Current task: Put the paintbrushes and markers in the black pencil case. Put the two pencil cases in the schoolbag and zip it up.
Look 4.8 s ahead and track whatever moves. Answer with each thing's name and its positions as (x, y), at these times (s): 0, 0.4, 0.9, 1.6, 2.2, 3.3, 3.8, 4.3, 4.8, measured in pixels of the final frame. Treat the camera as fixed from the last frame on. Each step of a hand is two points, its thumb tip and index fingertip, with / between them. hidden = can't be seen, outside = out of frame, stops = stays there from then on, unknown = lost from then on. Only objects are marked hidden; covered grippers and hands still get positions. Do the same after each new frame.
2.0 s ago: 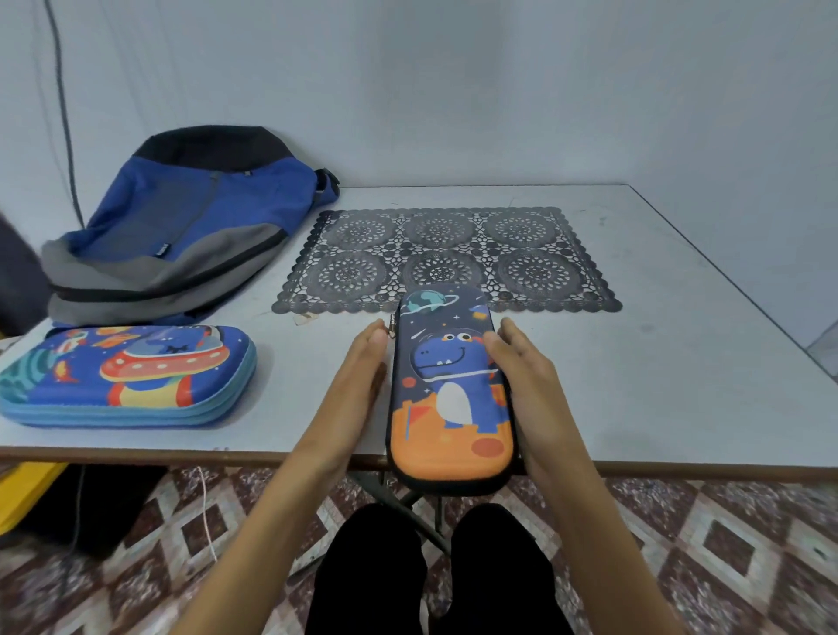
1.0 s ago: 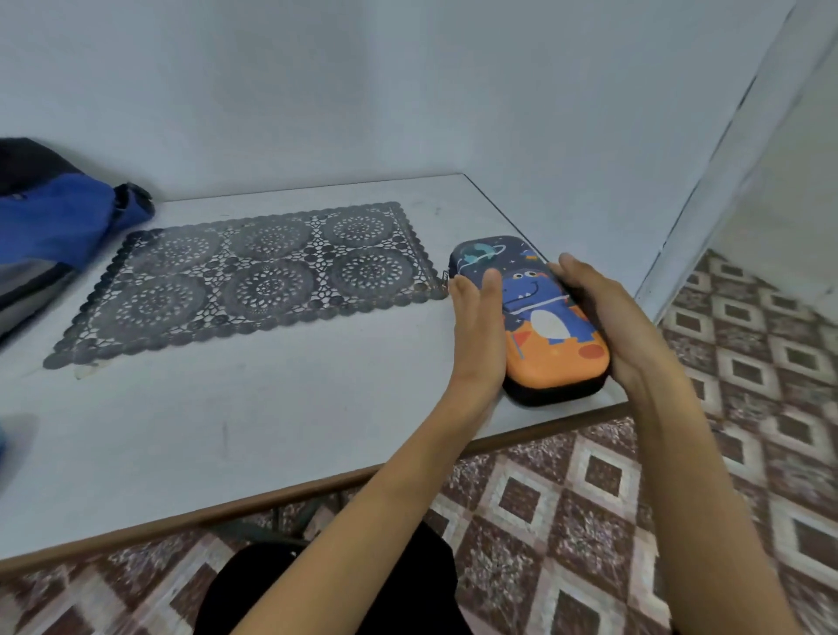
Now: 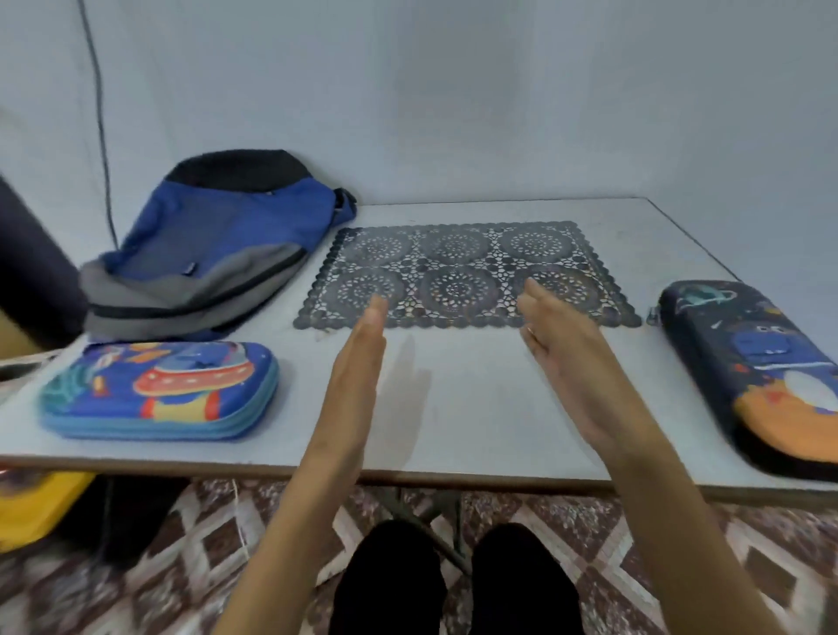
blue space-themed pencil case: (160, 389) (160, 389) (139, 399) (308, 364) (482, 349) (489, 356) (516, 357) (607, 366) (615, 367)
left hand: (380, 314)/(384, 288) (88, 340)/(89, 301) (34, 362)/(60, 364) (207, 326)/(238, 330) (419, 370)/(381, 337) (415, 291)/(415, 279) (493, 297)/(503, 305) (626, 352)/(591, 310) (610, 339)/(569, 300)
right hand: (516, 295)/(523, 271) (301, 364)/(324, 335) (180, 411)/(209, 361) (368, 360)/(358, 343) (559, 283)/(528, 302) (522, 321)/(511, 304) (534, 335)/(523, 317) (629, 355)/(653, 306) (601, 339)/(618, 270)

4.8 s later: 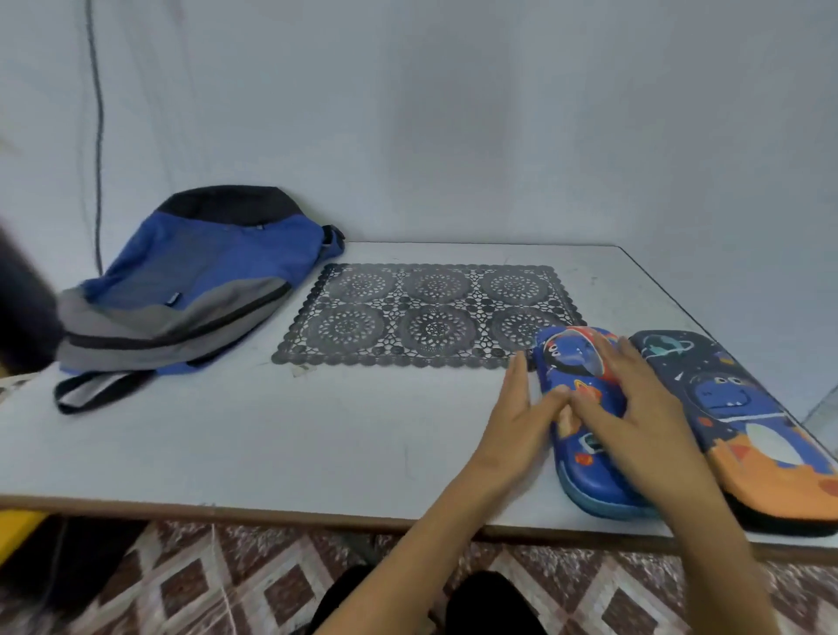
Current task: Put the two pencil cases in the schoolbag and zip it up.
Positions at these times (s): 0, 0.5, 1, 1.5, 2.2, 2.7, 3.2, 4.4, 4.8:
blue, grey and black backpack: (196, 279) (196, 279) (184, 281) (204, 275) (370, 315) (369, 343) (378, 337) stops
left hand: (579, 388)/(543, 347) (225, 312)/(212, 288) (71, 306)/(20, 332) (125, 298)/(125, 304) (286, 327)/(288, 338) (285, 369)/(270, 403) (244, 365)/(259, 346) (237, 366)/(238, 372) (241, 381)/(244, 385)
right hand: (571, 387)/(586, 321) (316, 304)/(358, 255) (219, 292)/(234, 300) (272, 273)/(269, 272) (450, 334)/(447, 328) (458, 372)/(485, 340) (246, 341)/(281, 336) (264, 343)/(293, 363) (288, 341)/(307, 363)

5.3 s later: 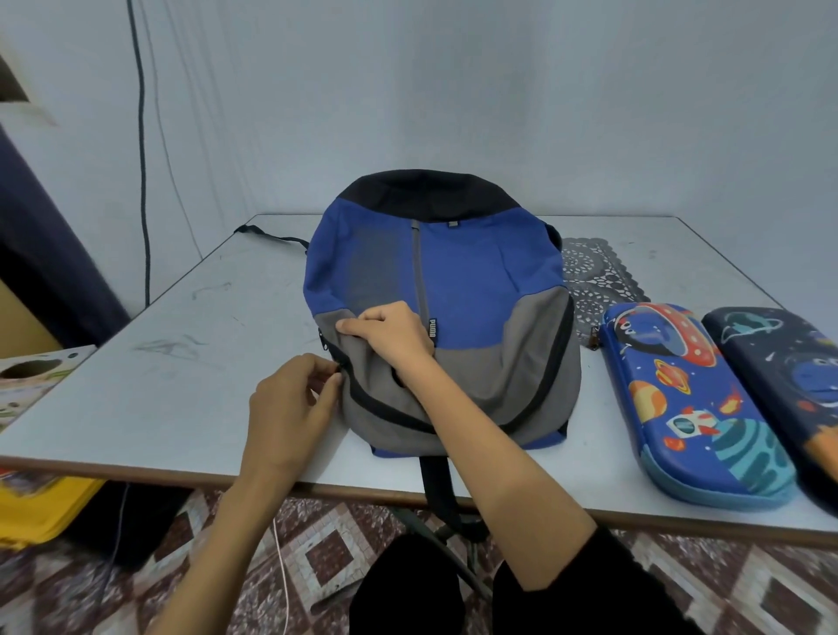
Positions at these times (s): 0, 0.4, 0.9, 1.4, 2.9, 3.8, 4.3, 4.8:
left hand: (337, 377)/(336, 379) (338, 392)/(342, 390) (374, 438)/(380, 442) (382, 442)/(376, 447) (496, 401)/(479, 375) (517, 423)/(515, 417) (311, 347)/(320, 341) (337, 287)/(331, 269)
right hand: (340, 319)/(369, 344) (331, 318)/(354, 333) (340, 314)/(368, 340) (383, 443)/(366, 419) (548, 409)/(547, 407) (590, 290)/(577, 294) (545, 322)/(544, 323) (525, 286)/(551, 295)

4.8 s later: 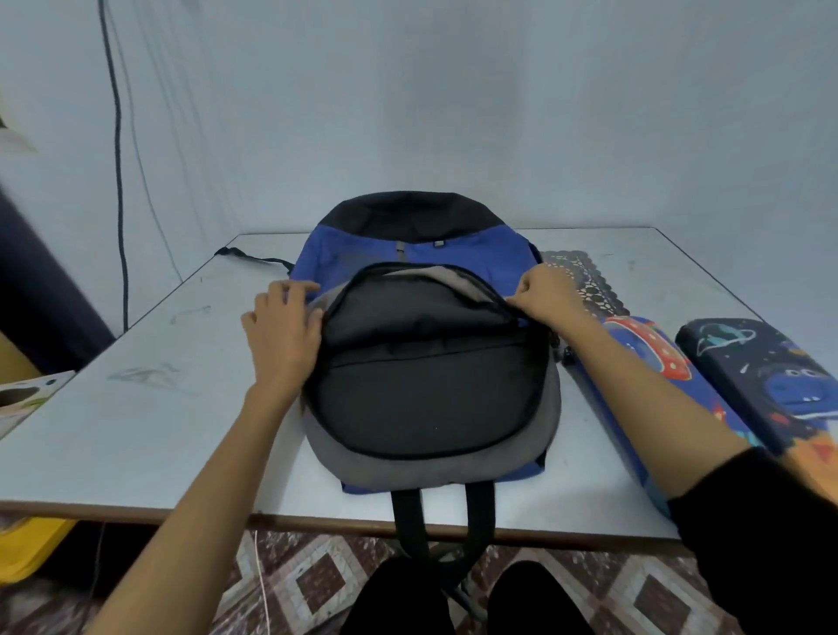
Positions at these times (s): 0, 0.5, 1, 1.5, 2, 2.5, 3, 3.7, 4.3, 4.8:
blue space-themed pencil case: (661, 386) (661, 386) (661, 386) (669, 419) (633, 385) (470, 351) (451, 310) (474, 306) (470, 294) (466, 293)
left hand: (318, 309)/(312, 290) (417, 332)/(416, 327) (404, 324)/(415, 326) (407, 236)/(421, 226) (414, 237)/(433, 227) (417, 240)/(435, 231) (414, 251)/(436, 241) (410, 258)/(432, 249) stops
right hand: (507, 302)/(533, 311) (627, 429)/(635, 347) (626, 512)/(653, 390) (652, 481)/(652, 416) (625, 428)/(634, 374) (446, 389)/(450, 345) (428, 335)/(437, 311) (435, 339)/(438, 304) (458, 327)/(449, 308) (466, 328)/(457, 329)

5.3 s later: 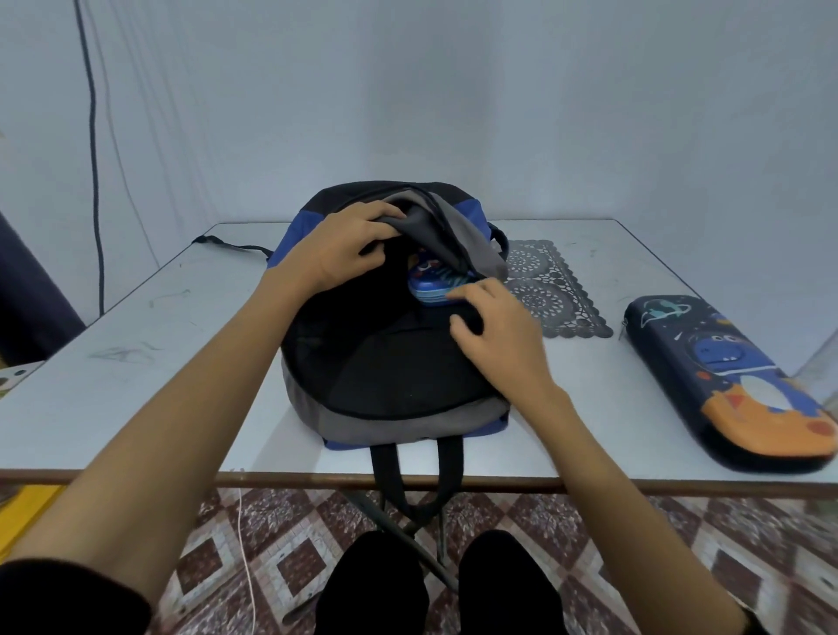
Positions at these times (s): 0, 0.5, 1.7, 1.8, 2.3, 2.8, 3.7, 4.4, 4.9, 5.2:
black and orange dinosaur pencil case: (727, 377) (727, 377) (407, 338) (382, 328) (375, 337) (369, 323) (346, 293) stops
left hand: (374, 249)/(393, 244) (374, 255)/(389, 247) (395, 244)/(420, 225) (395, 248)/(421, 229) (395, 254)/(419, 234) (396, 251)/(417, 230) (392, 250)/(414, 230) stops
right hand: (456, 313)/(452, 293) (639, 376)/(685, 298) (366, 340)/(386, 277) (350, 332)/(377, 287) (353, 375)/(365, 285) (368, 372)/(359, 302) (350, 329)/(353, 271) (345, 321)/(382, 275) (360, 316)/(384, 299) (357, 325)/(365, 314)

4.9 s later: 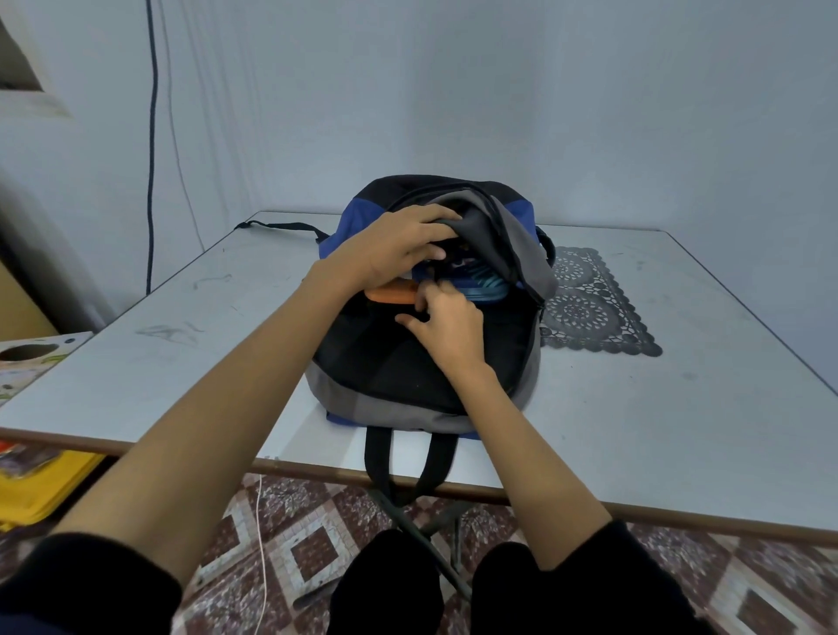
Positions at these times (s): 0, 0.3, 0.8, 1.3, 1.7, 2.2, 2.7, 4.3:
left hand: (436, 251)/(457, 232) (436, 251)/(456, 236) (437, 255)/(455, 238) (437, 255)/(452, 239) (434, 254)/(451, 237) (436, 247)/(453, 232) (433, 271)/(453, 255) (400, 369)/(394, 344)
right hand: (397, 314)/(423, 299) (394, 323)/(402, 313) (390, 325)/(390, 286) (418, 319)/(433, 305) (407, 314)/(425, 288) (380, 316)/(394, 275) (383, 317)/(399, 280) (420, 373)/(423, 358)

